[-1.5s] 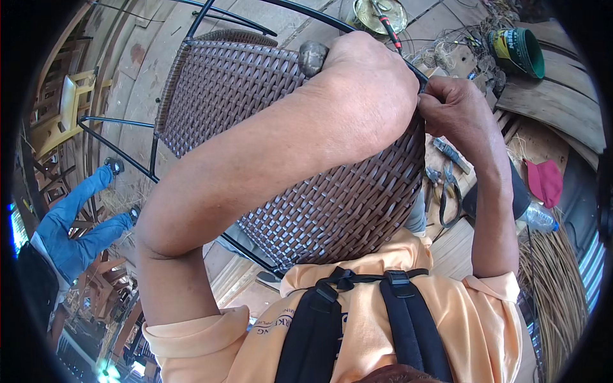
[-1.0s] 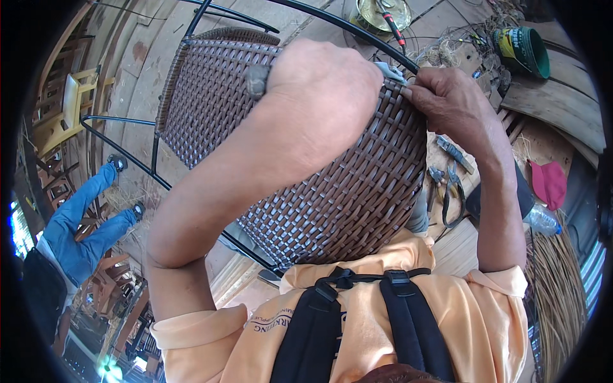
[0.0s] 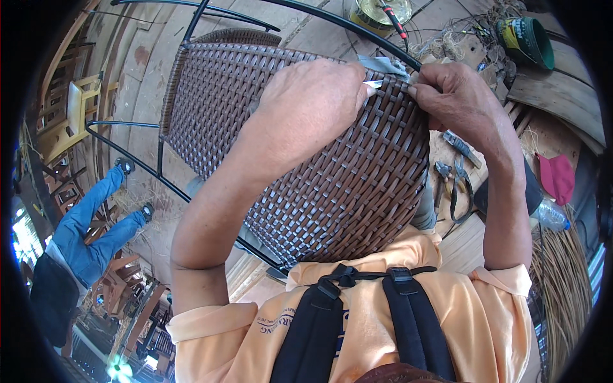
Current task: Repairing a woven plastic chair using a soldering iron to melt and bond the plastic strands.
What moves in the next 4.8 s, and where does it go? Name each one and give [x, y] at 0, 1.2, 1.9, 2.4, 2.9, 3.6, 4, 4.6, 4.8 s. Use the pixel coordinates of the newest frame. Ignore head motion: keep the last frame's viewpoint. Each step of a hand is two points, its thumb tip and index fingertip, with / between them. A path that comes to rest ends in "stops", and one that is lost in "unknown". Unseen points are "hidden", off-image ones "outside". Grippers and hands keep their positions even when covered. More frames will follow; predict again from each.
metal weaving tool with round grey handle: [370, 85] [390, 69] [231, 83] [293, 64] [309, 80] [319, 87] [318, 96] [262, 72] [282, 56]
brown plastic strand: hidden [443, 100] [416, 48] [411, 89] [399, 75] [395, 74] [395, 71] [445, 104] [443, 107]
brown woven chair with black metal frame: [302, 163] [300, 151] [291, 151] [302, 164] [299, 159] [292, 156] [292, 158] [302, 169] [306, 173]
left hand: [367, 89]/[343, 87] [378, 84]/[363, 77] [328, 73]/[340, 54] [344, 97]/[346, 86] [350, 79]/[338, 68] [359, 83]/[330, 69] [358, 85]/[329, 74] [342, 92]/[336, 79] [349, 89]/[340, 80]
right hand: [419, 87]/[423, 99] [424, 68]/[423, 65] [433, 65]/[428, 72] [423, 72]/[422, 75] [405, 68]/[420, 75] [396, 70]/[411, 83] [403, 65]/[417, 81] [414, 77]/[413, 71] [397, 74]/[407, 66]

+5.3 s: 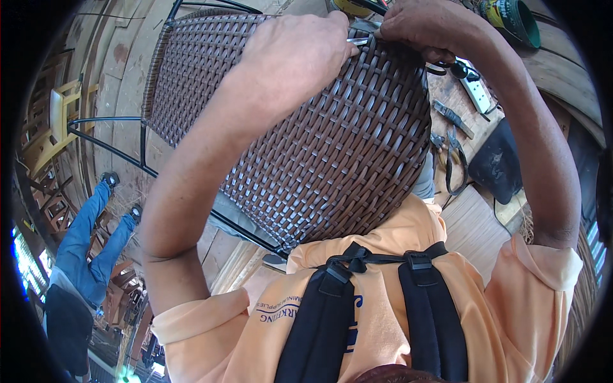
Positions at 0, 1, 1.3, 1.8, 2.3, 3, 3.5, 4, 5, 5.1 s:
metal weaving tool with round grey handle: [354, 42] [355, 46] [356, 46] [349, 44] [359, 36] [357, 36] [357, 36] [363, 38] [372, 31] [265, 42]
brown plastic strand: [435, 70] [436, 70] [375, 37] [436, 71] [397, 50] [422, 48] [423, 53] [399, 42] [403, 41] [457, 107]
brown woven chair with black metal frame: [292, 129] [290, 140] [289, 141] [287, 139] [287, 132] [286, 128] [285, 120] [282, 126] [283, 133] [282, 131]
left hand: [351, 41]/[327, 30] [346, 51]/[323, 52] [348, 50]/[323, 51] [346, 44]/[320, 41] [347, 29]/[326, 26] [349, 37]/[341, 26] [351, 37]/[336, 32] [358, 40]/[332, 33] [370, 32]/[335, 39] [381, 29]/[337, 35]
right hand: [409, 39]/[403, 35] [382, 36]/[404, 43] [394, 39]/[411, 49] [389, 35]/[413, 50] [402, 54]/[416, 66] outside outside [408, 24]/[419, 53] [396, 16]/[409, 37] [434, 8]/[441, 31]

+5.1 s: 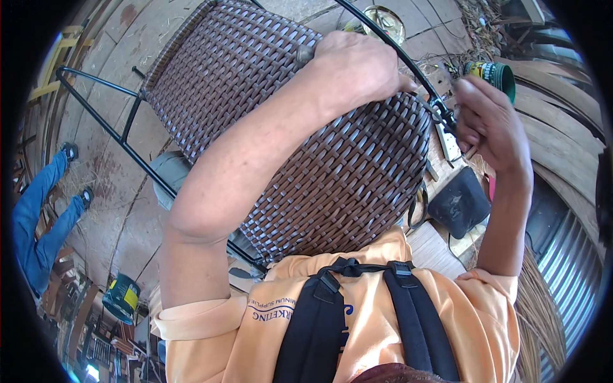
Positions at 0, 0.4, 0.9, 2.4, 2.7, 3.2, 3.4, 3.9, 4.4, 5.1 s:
metal weaving tool with round grey handle: [306, 56] [300, 51] [346, 78] [387, 84] [376, 71] [312, 36] [311, 33] [371, 81] [379, 73] [366, 66]
brown plastic strand: [454, 155] [413, 99] [434, 139] [433, 125] [432, 127] [434, 127] [435, 129] [414, 109] [408, 105] [426, 126]
brown woven chair with black metal frame: [292, 144] [300, 141] [301, 139] [307, 145] [313, 144] [315, 154] [318, 143] [310, 139] [307, 141] [302, 145]
left hand: [410, 81]/[368, 72] [404, 99]/[361, 77] [404, 112]/[358, 77] [381, 84]/[360, 81] [372, 72]/[351, 68] [371, 80]/[363, 77] [377, 80]/[362, 74] [370, 79]/[339, 79] [379, 78]/[339, 83] [365, 63]/[338, 52]
right hand: [461, 82]/[458, 98] [395, 110]/[381, 131] [417, 92]/[420, 106] [409, 89]/[416, 101] [404, 82]/[407, 96] [408, 85]/[408, 101] [410, 86]/[410, 102] [413, 91]/[420, 106] [410, 87]/[414, 104] [401, 79]/[410, 97]

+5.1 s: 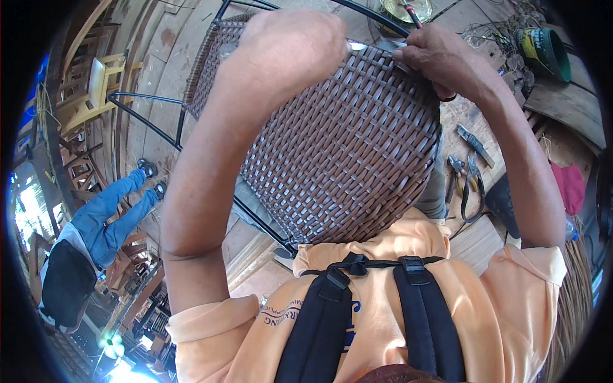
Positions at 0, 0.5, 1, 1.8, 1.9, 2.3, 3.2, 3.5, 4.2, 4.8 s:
metal weaving tool with round grey handle: [354, 46] [267, 50] [284, 40] [303, 30] [307, 27] [306, 19] [303, 2] [313, 2] [318, 2] [287, 26]
brown plastic strand: [444, 98] [418, 75] [415, 71] [416, 71] [417, 74] [417, 71] hidden hidden hidden [418, 58]
brown woven chair with black metal frame: [311, 134] [311, 135] [313, 133] [317, 145] [316, 142] [319, 132] [317, 134] [327, 120] [327, 119] [319, 121]
left hand: [347, 44]/[324, 41] [352, 45]/[340, 49] [361, 52]/[349, 54] [365, 59]/[357, 55] [366, 61]/[358, 56] [351, 50]/[345, 43] [357, 49]/[360, 46] [356, 42]/[369, 37] [370, 39]/[376, 34] [355, 48]/[353, 45]
right hand: [401, 51]/[418, 68] [413, 56]/[422, 71] [410, 52]/[420, 67] [410, 52]/[417, 67] [409, 51]/[416, 66] [409, 49]/[411, 62] [418, 44]/[430, 58] [423, 42]/[436, 56] [422, 45]/[435, 59] [415, 53]/[429, 69]

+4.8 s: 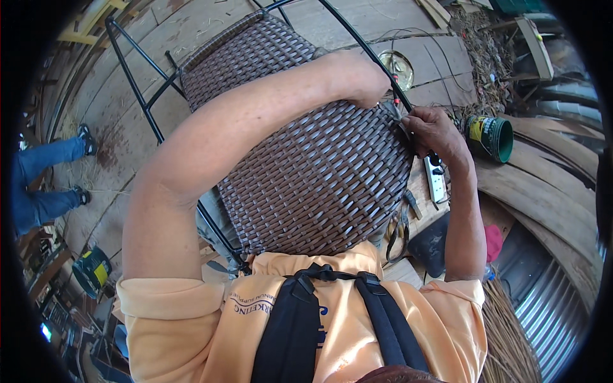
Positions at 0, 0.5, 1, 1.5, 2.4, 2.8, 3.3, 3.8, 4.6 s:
metal weaving tool with round grey handle: [321, 53] [371, 102] [370, 100] [297, 69] [390, 84] [378, 71] [219, 199] [273, 226] [300, 175]
brown plastic strand: [404, 123] [404, 126] [401, 126] [397, 119] [399, 108] [406, 116] [409, 120] [415, 122] [411, 125]
brown woven chair with black metal frame: [302, 144] [301, 144] [300, 147] [297, 147] [293, 145] [292, 145] [294, 145] [296, 137] [288, 130]
left hand: [365, 97]/[360, 93] [362, 97]/[354, 94] [371, 98]/[355, 95] [377, 102]/[361, 94] [376, 98]/[369, 85] [368, 90]/[361, 82] [220, 204]/[222, 177] [264, 233]/[264, 189] [312, 174]/[325, 133]
right hand: [404, 119]/[408, 133] [403, 122]/[409, 136] [404, 122]/[407, 134] [397, 113]/[405, 121] [393, 105]/[417, 96] [403, 117]/[422, 91] [419, 122]/[426, 106] [422, 122]/[427, 107] [416, 129]/[422, 112]

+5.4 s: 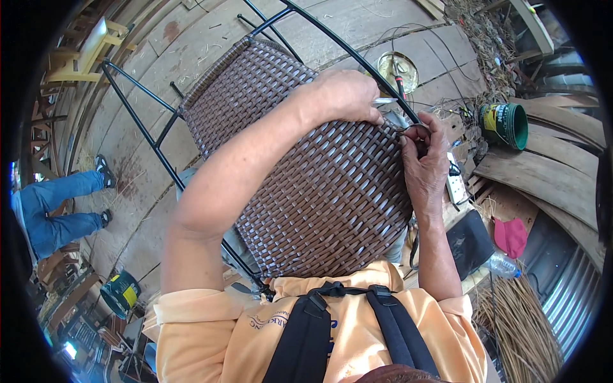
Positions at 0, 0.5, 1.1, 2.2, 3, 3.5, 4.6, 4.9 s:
metal weaving tool with round grey handle: [382, 101] [288, 49] [269, 78] [306, 67] [360, 106] [362, 107] stops
brown plastic strand: [414, 127] [403, 128] [405, 91] [421, 92] [401, 113] [381, 114] stops
brown woven chair with black metal frame: [302, 158] [302, 162] [299, 155] [313, 170] [308, 166] [299, 166] [292, 169] [292, 168]
left hand: [377, 119]/[361, 108] [297, 51]/[286, 49] [344, 88]/[334, 81] [354, 105]/[352, 102] [360, 109]/[338, 102] [362, 113]/[337, 106] [361, 113]/[340, 112] [355, 109]/[337, 106]
right hand: [405, 140]/[420, 115] [402, 142]/[410, 119] [409, 101]/[398, 109] [427, 111]/[410, 111] [427, 66]/[414, 76] [389, 109]/[392, 123] [393, 120]/[394, 132] [383, 117]/[389, 125]

